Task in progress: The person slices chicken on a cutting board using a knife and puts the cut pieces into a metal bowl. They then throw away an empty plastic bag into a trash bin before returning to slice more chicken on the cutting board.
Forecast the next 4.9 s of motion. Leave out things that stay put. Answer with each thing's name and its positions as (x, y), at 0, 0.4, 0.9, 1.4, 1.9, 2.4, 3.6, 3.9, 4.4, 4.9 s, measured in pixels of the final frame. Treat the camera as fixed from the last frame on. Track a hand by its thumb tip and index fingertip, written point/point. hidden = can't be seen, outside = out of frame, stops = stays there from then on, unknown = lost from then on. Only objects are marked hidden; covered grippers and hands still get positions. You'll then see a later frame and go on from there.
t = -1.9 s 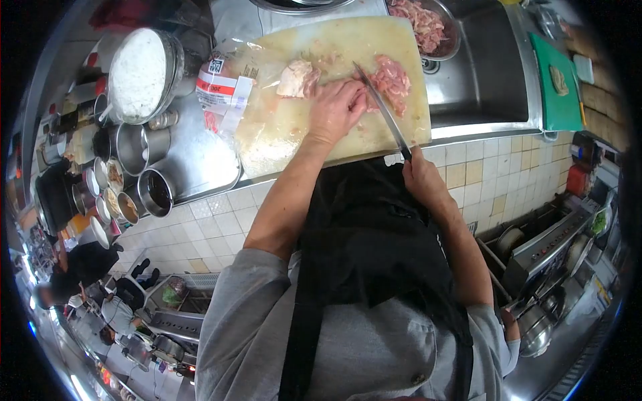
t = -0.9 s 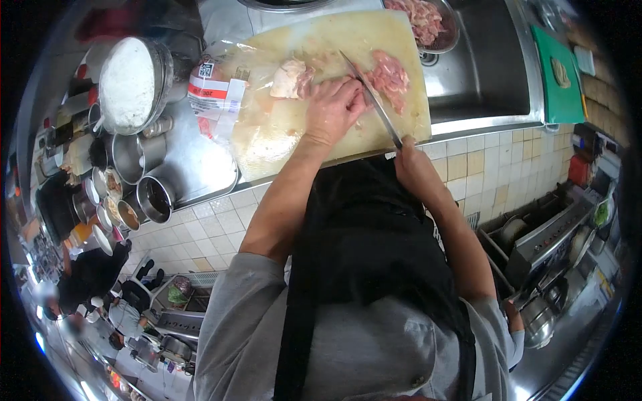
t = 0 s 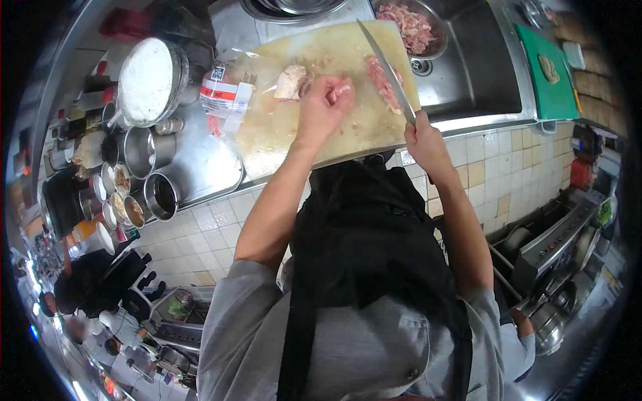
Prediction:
kitchen knife with black handle: (395, 82) (388, 110) (397, 111) (380, 113) (362, 96) (395, 104) (353, 94) (378, 122) (433, 108) (475, 95)
pink piece of raw chicken: (306, 82) (316, 74) (346, 87) (344, 87) (339, 87) (337, 89) (335, 86) (337, 85) (359, 76) hidden
left hand: (351, 90)/(341, 86) (313, 65)/(308, 59) (345, 75)/(344, 66) (346, 91)/(345, 81) (348, 91)/(347, 84) (342, 88)/(340, 80) (343, 98)/(342, 93) (338, 95)/(337, 90) (359, 73)/(351, 64) (409, 96)/(405, 78)
right hand: (409, 125)/(415, 120) (406, 152)/(411, 146) (415, 153)/(418, 144) (404, 159)/(408, 147) (390, 140)/(391, 133) (414, 153)/(419, 147) (389, 135)/(390, 129) (412, 165)/(414, 160) (443, 153)/(446, 147) (480, 129)/(482, 128)

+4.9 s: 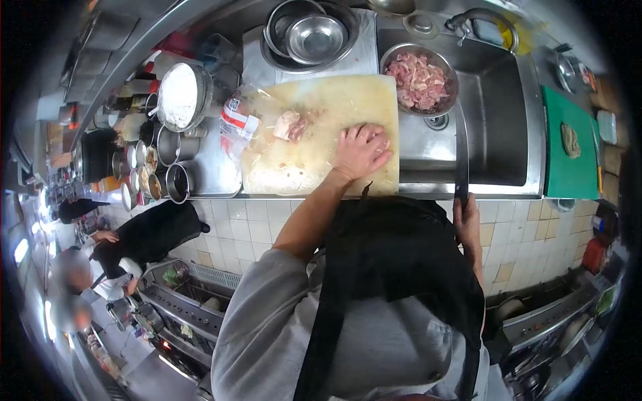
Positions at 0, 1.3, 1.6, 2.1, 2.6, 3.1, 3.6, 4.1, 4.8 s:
kitchen knife with black handle: (462, 162) (478, 162) (478, 162) (472, 152) (452, 154) (400, 139) (379, 144) (368, 132) (363, 140)
raw chicken thigh with skin: (291, 125) (291, 125) (290, 126) (299, 129) (345, 126) (345, 127) (340, 126) (337, 128) hidden
left hand: (386, 155)/(384, 138) (381, 56)/(379, 52) (295, 118)/(290, 115) (296, 119)/(296, 116) (318, 100)/(314, 95) (349, 137)/(326, 113) stops
right hand: (458, 199)/(461, 198) (472, 196)/(474, 195) (471, 197)/(473, 194) (466, 189)/(466, 189) (456, 193)/(458, 194) (423, 178)/(424, 179) (400, 176)/(405, 180) (381, 157)/(386, 160) (373, 163)/(375, 171)

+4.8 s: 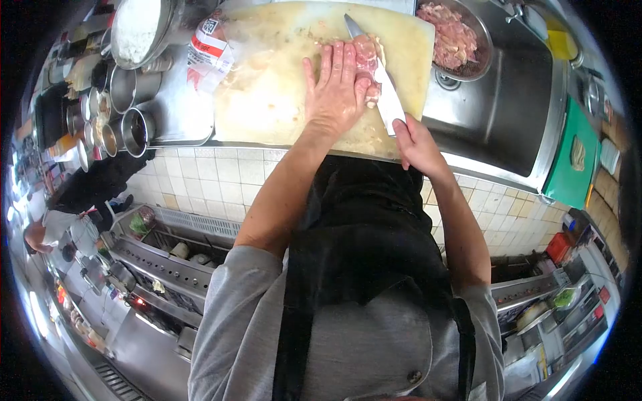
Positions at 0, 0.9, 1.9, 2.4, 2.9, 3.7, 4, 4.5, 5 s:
kitchen knife with black handle: (385, 90) (394, 148) (412, 132) (411, 110) (389, 111) (391, 104) (382, 106) (368, 70) (386, 105)
raw chicken thigh with skin: hidden (372, 81) (329, 69) (357, 79) (349, 78) (347, 75) stops
right hand: (395, 121)/(392, 130) (410, 200)/(416, 202) (415, 183)/(420, 184) (414, 167)/(421, 164) (398, 165)/(404, 164) (400, 162)/(408, 160) (394, 165)/(401, 163) (383, 127)/(390, 122) (394, 164)/(401, 163)

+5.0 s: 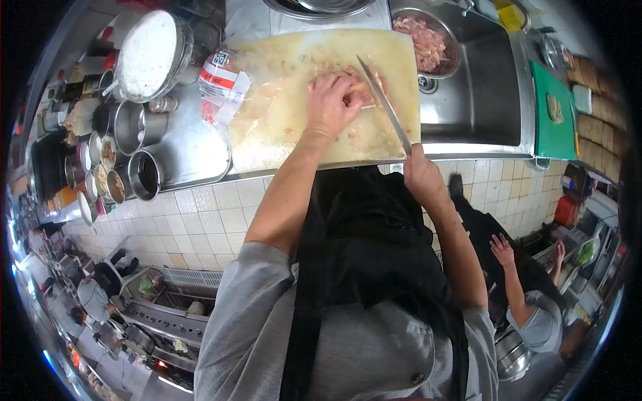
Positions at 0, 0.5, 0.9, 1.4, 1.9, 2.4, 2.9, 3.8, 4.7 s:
kitchen knife with black handle: (389, 110) (381, 114) (368, 95) (388, 108) (370, 109) (385, 130) (374, 120) (387, 119) (345, 91)
raw chicken thigh with skin: (352, 90) (347, 91) (346, 89) (345, 94) (339, 95) (340, 95) (338, 102) (336, 100) (328, 97)
left hand: (354, 94)/(354, 84) (354, 93)/(354, 84) (352, 90)/(352, 84) (347, 94)/(345, 85) (347, 94)/(346, 85) (347, 94)/(342, 85) (340, 98)/(338, 89) (328, 90)/(324, 81) (340, 107)/(333, 92)
right hand: (409, 159)/(414, 157) (400, 157)/(405, 152) (393, 139)/(394, 134) (412, 156)/(417, 153) (396, 154)/(400, 148) (410, 174)/(414, 167) (404, 162)/(408, 159) (412, 162)/(418, 159) (375, 131)/(379, 125)

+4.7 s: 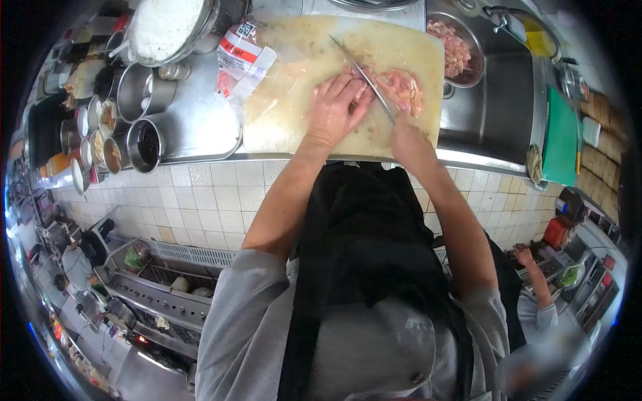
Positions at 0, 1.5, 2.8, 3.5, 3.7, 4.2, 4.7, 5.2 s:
kitchen knife with black handle: (371, 84) (377, 110) (377, 121) (385, 131) (428, 115) (466, 160) (477, 149) (484, 152)
raw chicken thigh with skin: (356, 88) (348, 88) (349, 96) (353, 92) (397, 95) (422, 98) (414, 120) (445, 63)
left hand: (367, 100)/(362, 83) (359, 98)/(358, 91) (352, 103)/(350, 92) (344, 98)/(344, 91) (339, 98)/(337, 88) (426, 109)/(423, 83) (423, 125)/(423, 113) (455, 54)/(447, 50)
right hand: (396, 129)/(400, 124) (397, 154)/(401, 149) (398, 164)/(403, 159) (409, 177)/(415, 170) (434, 168)/(440, 164) (455, 202)/(458, 200) (473, 183)/(475, 178) (478, 185)/(478, 186)

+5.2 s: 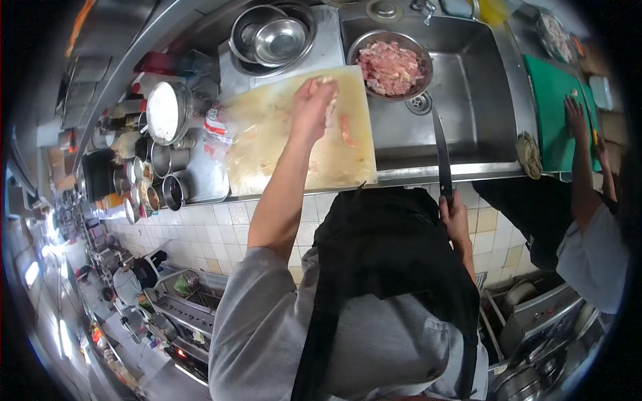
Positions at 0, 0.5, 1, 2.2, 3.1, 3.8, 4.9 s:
kitchen knife with black handle: (443, 160) (447, 166) (445, 159) (442, 145) (374, 163) (326, 121) (301, 103)
clear plastic bag with red and white label: (219, 130) (219, 130) (219, 130) (219, 130) (236, 126) (237, 122) (317, 138)
raw chicken thigh with skin: (325, 96) (360, 42) hidden hidden hidden hidden hidden
left hand: (333, 83)/(330, 82) (369, 23)/(369, 29) (345, 123)/(345, 116) (231, 176)/(228, 170) (244, 149)/(248, 146) (253, 131)/(250, 117) (236, 140)/(235, 124)
right hand: (442, 198)/(445, 199) (439, 203)/(442, 205) (439, 198)/(445, 198) (488, 157)/(486, 150) (390, 194)/(380, 199) (352, 163)/(353, 146) (342, 139)/(339, 135)

